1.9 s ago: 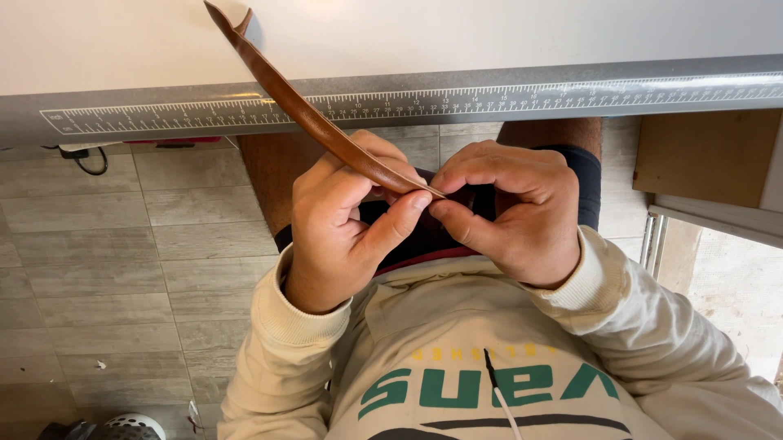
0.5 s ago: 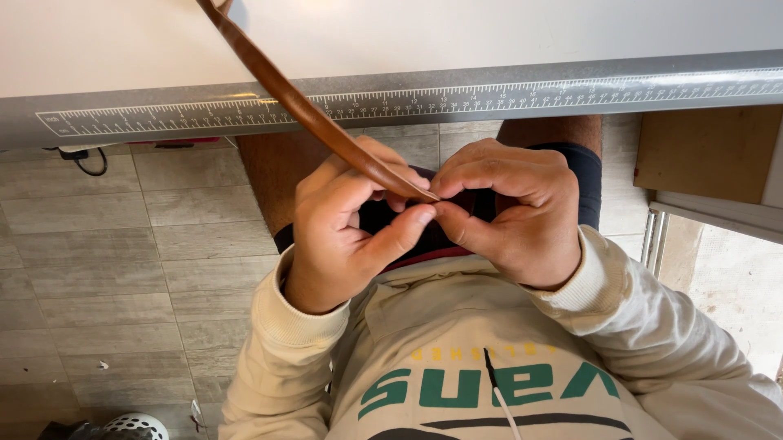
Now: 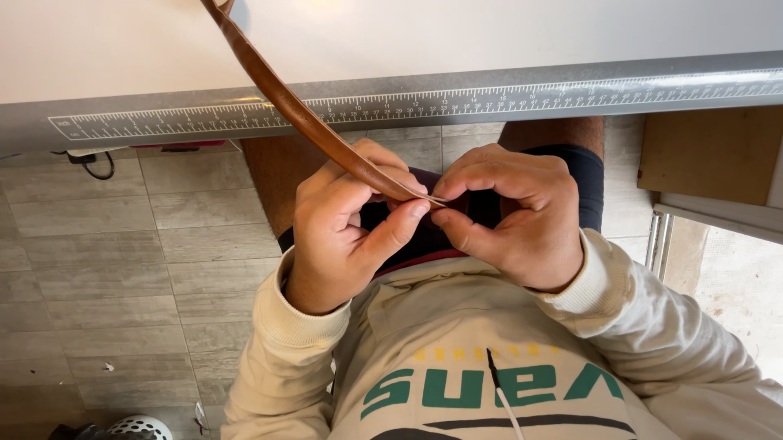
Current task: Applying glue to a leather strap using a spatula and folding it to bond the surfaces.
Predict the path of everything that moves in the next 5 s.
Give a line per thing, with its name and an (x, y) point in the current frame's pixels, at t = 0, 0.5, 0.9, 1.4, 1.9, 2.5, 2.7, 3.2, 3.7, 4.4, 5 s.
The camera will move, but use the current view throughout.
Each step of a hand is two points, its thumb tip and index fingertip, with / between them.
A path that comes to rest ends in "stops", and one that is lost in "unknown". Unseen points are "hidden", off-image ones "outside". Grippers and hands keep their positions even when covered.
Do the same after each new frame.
folded brown leather strap: (367, 171) (366, 172) (361, 177) (360, 173) (361, 172) (353, 173) (353, 170) (349, 169) (348, 167) (339, 162) (338, 153)
left hand: (423, 201)/(421, 192) (421, 203)/(419, 191) (420, 203)/(414, 194) (424, 201)/(417, 197) (436, 206)/(433, 201) (427, 203)/(423, 198) (425, 201)/(421, 199) (420, 200)/(414, 197) (437, 209)/(434, 205) (425, 201)/(417, 200) (439, 208)/(435, 199)

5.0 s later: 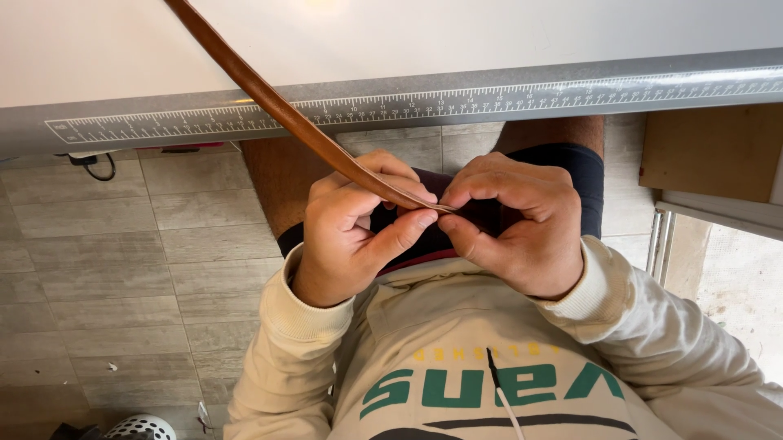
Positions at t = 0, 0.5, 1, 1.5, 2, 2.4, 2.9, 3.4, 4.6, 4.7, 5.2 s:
folded brown leather strap: (333, 154) (333, 153) (325, 149) (324, 146) (312, 151) (308, 149) (299, 155) (292, 154) (273, 177) stops

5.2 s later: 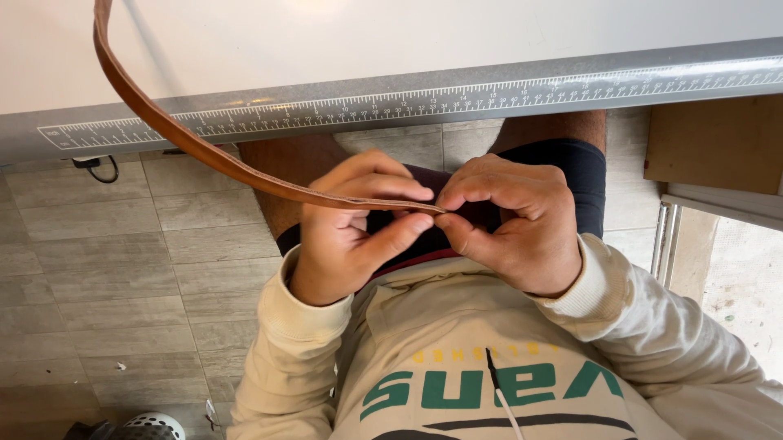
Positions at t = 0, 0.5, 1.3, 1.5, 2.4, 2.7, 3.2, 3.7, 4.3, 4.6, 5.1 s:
folded brown leather strap: (257, 180) (236, 189) (235, 188) (222, 189) (213, 204) (208, 201) (227, 186) (348, 172) (370, 147) (353, 189) (389, 129)
left hand: (432, 213)/(429, 193) (425, 203)/(422, 199) (436, 208)/(433, 198) (427, 203)/(424, 199) (438, 207)/(437, 205) (439, 208)/(438, 206) (384, 194)/(402, 186) (334, 170)/(372, 182) (200, 104)/(281, 121) (351, 164)/(384, 183) (424, 166)/(407, 188)
right hand: (431, 208)/(445, 211) (434, 211)/(447, 205) (436, 213)/(449, 203) (440, 212)/(451, 201) (441, 208)/(452, 208) (444, 207)/(449, 209) (455, 205)/(453, 206) (488, 221)/(485, 227) (478, 190)/(473, 187) (467, 174)/(455, 161) (376, 141)/(398, 156)

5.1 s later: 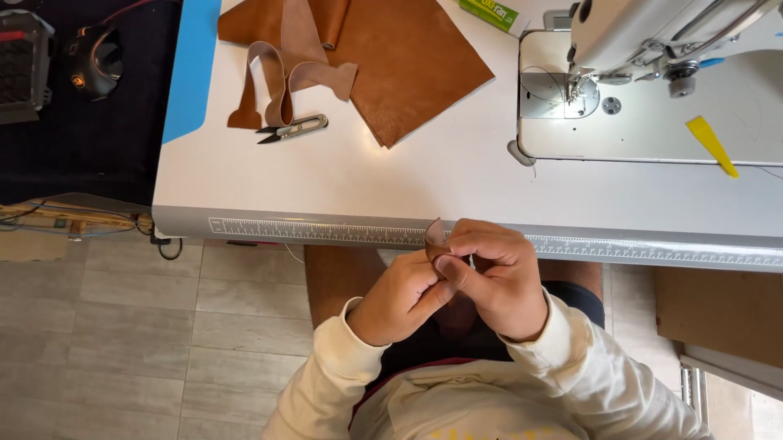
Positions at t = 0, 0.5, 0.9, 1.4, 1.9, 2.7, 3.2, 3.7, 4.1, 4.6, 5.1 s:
folded brown leather strap: (440, 253) (486, 252) (540, 258) (520, 304) (452, 263) (438, 279) (442, 283) (411, 271) (382, 260) (397, 209) (426, 109)
left hand: (459, 279)/(444, 293) (472, 279)/(471, 300) (427, 312)/(422, 331) (420, 333)/(431, 294) (451, 268)/(450, 265) (431, 251)/(429, 258) (454, 280)/(453, 284) (359, 205)/(368, 215) (270, 151)/(285, 166) (321, 89)/(331, 108) (324, 6)/outside
right hand: (434, 258)/(445, 269) (574, 189)/(577, 206) (777, 177)/(753, 189) (662, 256)/(676, 267) (454, 288)/(459, 283) (450, 295)/(446, 303) (457, 298)/(451, 310) (454, 326)/(445, 333) (476, 354)/(466, 365) (466, 314)/(467, 326) (536, 181)/(544, 170)

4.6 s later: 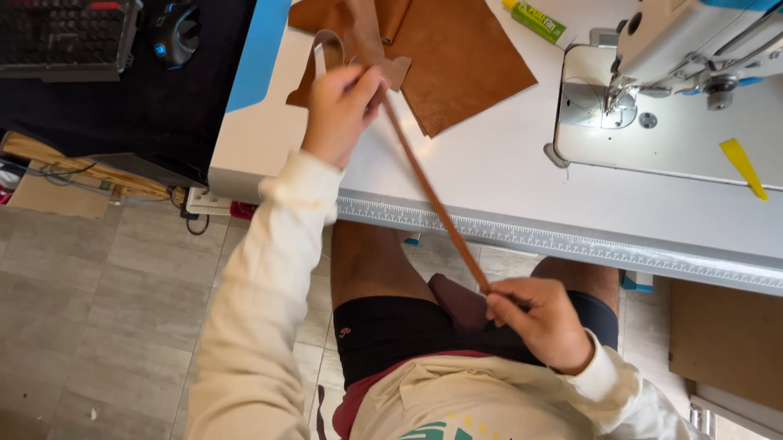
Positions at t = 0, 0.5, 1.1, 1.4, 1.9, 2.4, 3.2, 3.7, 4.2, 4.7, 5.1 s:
folded brown leather strap: (431, 196) (467, 107) (467, 107) (464, 99) (393, 53) (384, 58) (403, 32) (422, 27) (401, 22) (341, 49) (336, 71)
flat brown leather strap with flared ends: (328, 49) (328, 49) (344, 24) (277, 21) (250, 190) (281, 170) (365, 105) (382, 114) (349, 103) (311, 135) (287, 150)
green glue tube with yellow cap: (537, 21) (537, 21) (527, 20) (488, 130) (403, 54) (457, 126) (468, 91) (502, 131) (497, 153) (434, 166) (472, 256)
brown leather panel: (462, 64) (462, 64) (462, 64) (462, 64) (462, 64) (462, 64) (437, 62) (458, 76) (455, 84) (456, 80) (443, 135)
left hand: (378, 74)/(385, 93) (385, 4)/outside (331, 30)/(348, 26) (225, 5)/outside (243, 237)/(208, 221) (350, 201)/(332, 196) (346, 100)/(357, 93) (362, 102)/(364, 88) (328, 95)/(335, 87) (305, 98)/(295, 124) (263, 113)/(275, 136)
right hand: (487, 298)/(487, 310) (569, 178)/(577, 169) (542, 35)/(543, 28) (467, 148)/(491, 119) (382, 61)/(402, 40) (435, 131)/(446, 135) (448, 105)/(472, 86) (481, 136)/(499, 126) (473, 151)/(493, 137) (446, 143)/(450, 152) (457, 217)/(481, 228)

